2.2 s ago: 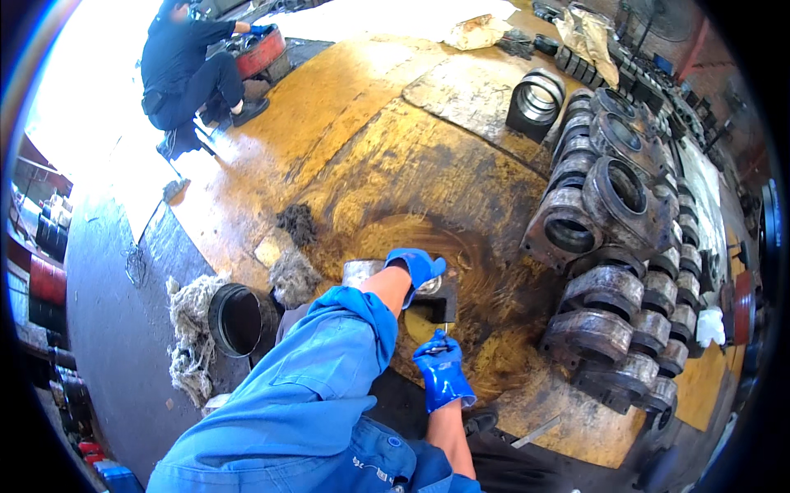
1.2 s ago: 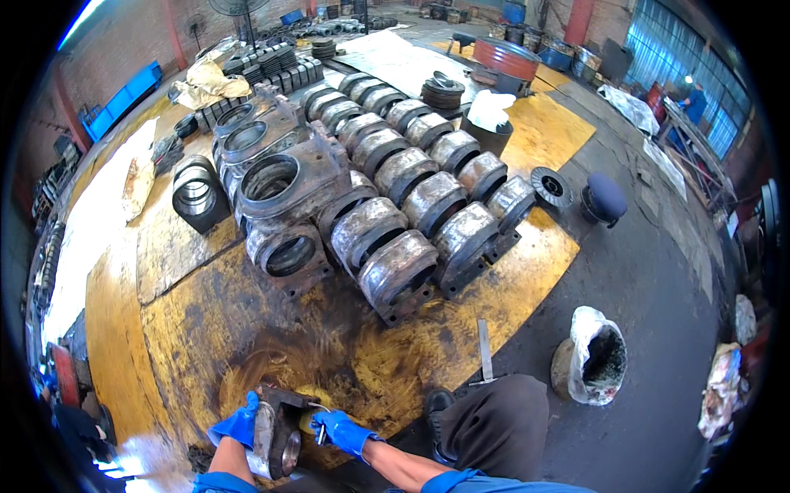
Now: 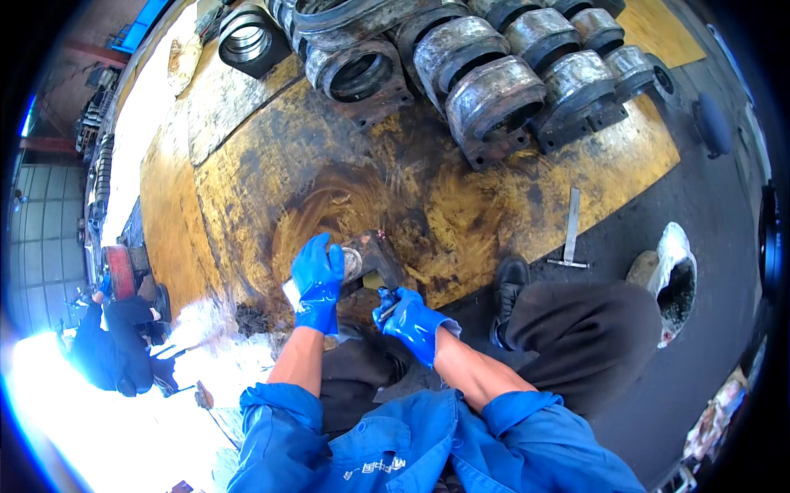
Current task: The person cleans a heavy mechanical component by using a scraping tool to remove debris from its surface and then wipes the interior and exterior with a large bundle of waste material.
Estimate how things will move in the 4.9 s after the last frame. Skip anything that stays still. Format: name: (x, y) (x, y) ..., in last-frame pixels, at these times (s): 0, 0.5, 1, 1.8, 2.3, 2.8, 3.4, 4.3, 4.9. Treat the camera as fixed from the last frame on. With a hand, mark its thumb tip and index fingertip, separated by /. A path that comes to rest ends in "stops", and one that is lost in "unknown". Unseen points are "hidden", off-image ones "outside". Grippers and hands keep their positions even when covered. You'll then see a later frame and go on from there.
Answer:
bent metal scraping tool: (389, 296) (403, 295) (418, 286) (426, 282) (426, 283) (402, 279) (425, 288) (417, 273) (436, 273)
left hand: (336, 247)/(325, 235) (361, 278)/(341, 241) (363, 267)/(336, 232) (366, 266)/(338, 231) stops
right hand: (395, 290)/(385, 289) (400, 294)/(389, 297) (414, 293)/(407, 298) (421, 287)/(413, 296) (423, 293)/(415, 299) (403, 271)/(394, 274) (423, 299)/(417, 301) (411, 272)/(404, 270) (432, 284)/(423, 285)

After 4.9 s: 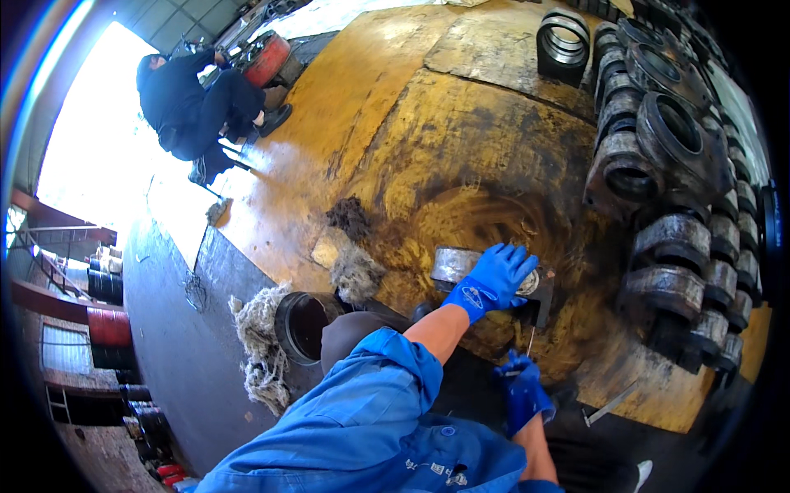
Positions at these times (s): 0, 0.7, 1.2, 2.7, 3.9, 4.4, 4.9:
bent metal scraping tool: (530, 346) (524, 341) (519, 357) (512, 343) (501, 323) (494, 320) (495, 320)
heavy steel bearing housing: (496, 281) (493, 283) (495, 283) (507, 284) (518, 285) stops
right hand: (518, 349)/(513, 344) (515, 344)/(509, 339) (509, 351)/(503, 344) (503, 345)/(499, 344) (497, 322)/(493, 319) (497, 318)/(495, 317) (505, 317)/(499, 316)

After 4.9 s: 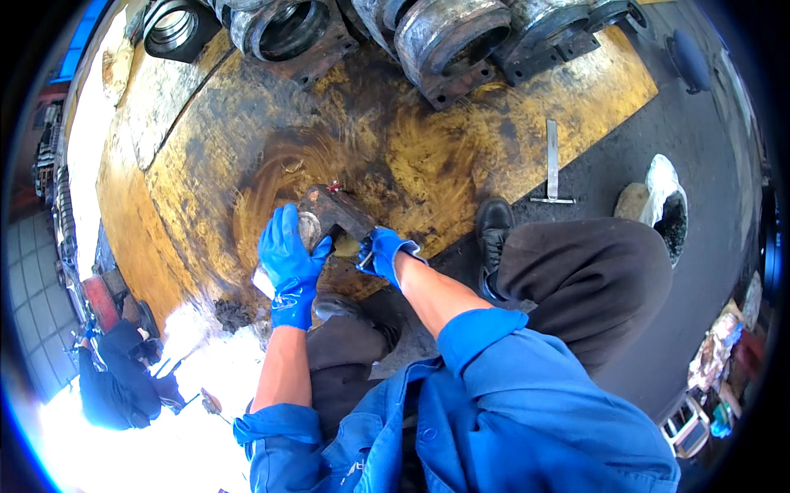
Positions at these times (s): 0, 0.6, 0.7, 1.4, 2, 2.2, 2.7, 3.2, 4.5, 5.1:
bent metal scraping tool: (368, 244) (396, 245) (388, 241) (405, 242) (389, 237) (415, 232) (400, 230) (387, 235) (396, 228) (398, 227)
heavy steel bearing housing: (314, 228) (308, 234) (306, 234) (305, 240) (300, 249) (300, 251) (301, 259) (299, 248) stops
right hand: (372, 230)/(365, 239) (391, 247)/(384, 252) (386, 243)/(379, 247) (400, 246)/(392, 247) (396, 222)/(386, 223) (414, 241)/(410, 241) (399, 231)/(391, 232) (389, 229)/(381, 231) (395, 236)/(387, 236) (406, 239)/(395, 240)

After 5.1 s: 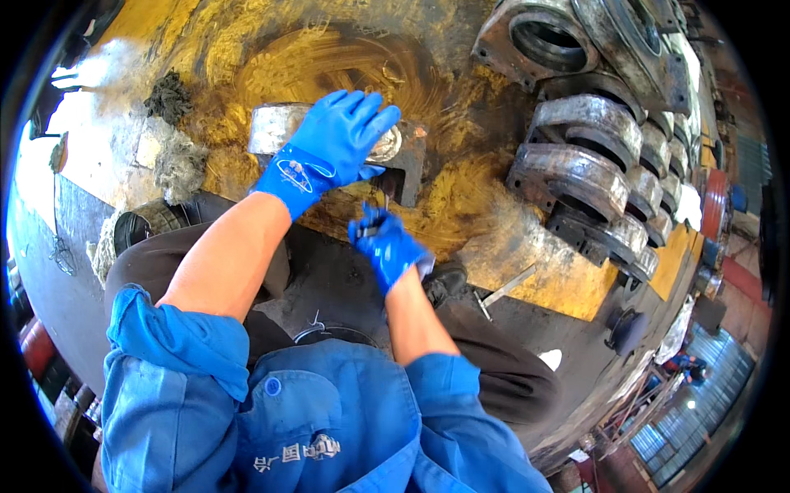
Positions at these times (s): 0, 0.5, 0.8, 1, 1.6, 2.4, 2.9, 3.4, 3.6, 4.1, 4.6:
bent metal scraping tool: (384, 207) (368, 207) (367, 204) (382, 216) (372, 209) (376, 213) (376, 206) (378, 213) (376, 213) (368, 209) (378, 215)
right hand: (379, 221)/(370, 212) (388, 206)/(382, 201) (387, 204)/(379, 197) (380, 224)/(370, 215) (379, 213)/(373, 207) (370, 214)/(365, 210) (384, 204)/(378, 199) (377, 221)/(373, 214) (378, 211)/(376, 207) (377, 203)/(369, 196) (373, 213)/(363, 210)

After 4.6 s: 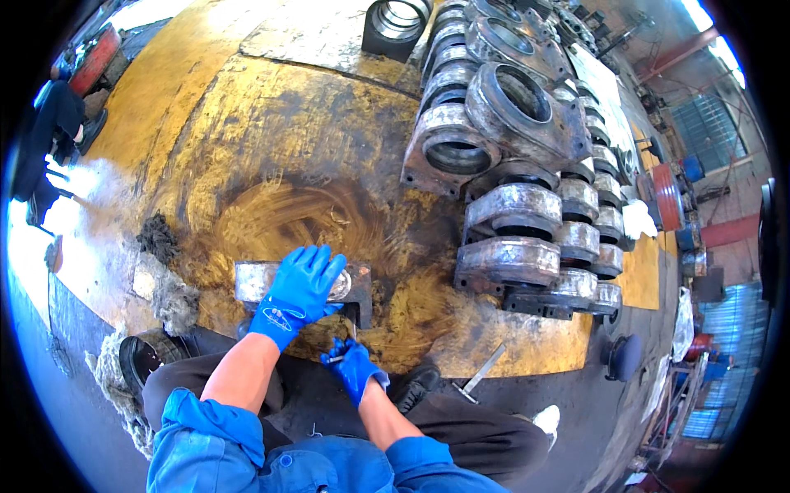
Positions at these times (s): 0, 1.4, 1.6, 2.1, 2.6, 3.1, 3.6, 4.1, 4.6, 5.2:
bent metal scraping tool: (353, 336) (376, 314) (376, 300) (376, 297) (386, 287) (372, 269) (372, 273) (376, 273) (378, 273) (397, 275)
heavy steel bearing housing: (305, 287) (328, 286) (330, 286) (329, 286) (331, 284) (329, 286) (306, 286) (312, 287) (307, 288) (319, 286)
left hand: (334, 302)/(340, 254) (325, 298)/(339, 255) (326, 299)/(340, 255) (326, 298)/(339, 255) (328, 296)/(340, 254) (337, 300)/(349, 257) (320, 273)/(320, 249) (324, 273)/(322, 250) stops
right hand: (348, 336)/(339, 335) (384, 329)/(368, 332) (387, 313)/(372, 319) (387, 308)/(373, 314) (397, 295)/(384, 304) (379, 277)/(376, 281) (391, 271)/(378, 290) (391, 273)/(378, 290) (392, 273)/(383, 290) (409, 274)/(395, 291)

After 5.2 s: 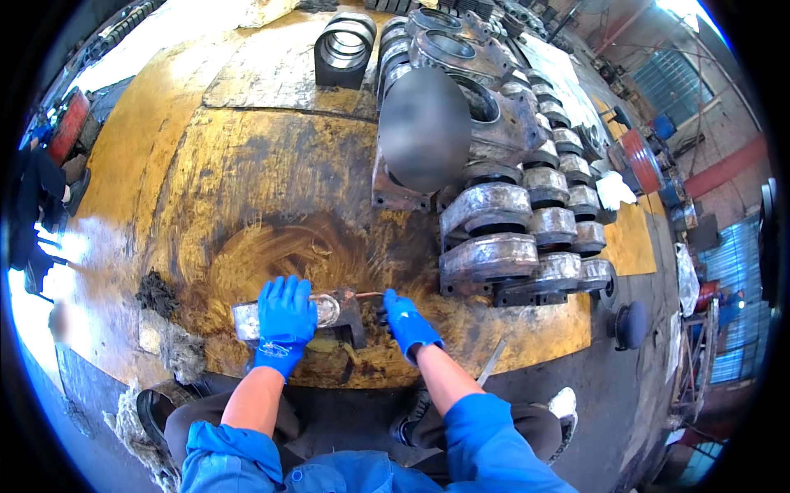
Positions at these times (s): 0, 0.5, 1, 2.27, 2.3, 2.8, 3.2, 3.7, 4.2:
right hand: (384, 291)/(376, 310) (364, 289)/(360, 309) (381, 286)/(374, 311) (390, 285)/(384, 310) (383, 286)/(377, 310) (368, 288)/(364, 311) (370, 285)/(365, 309) (396, 284)/(393, 310) (368, 288)/(365, 311)

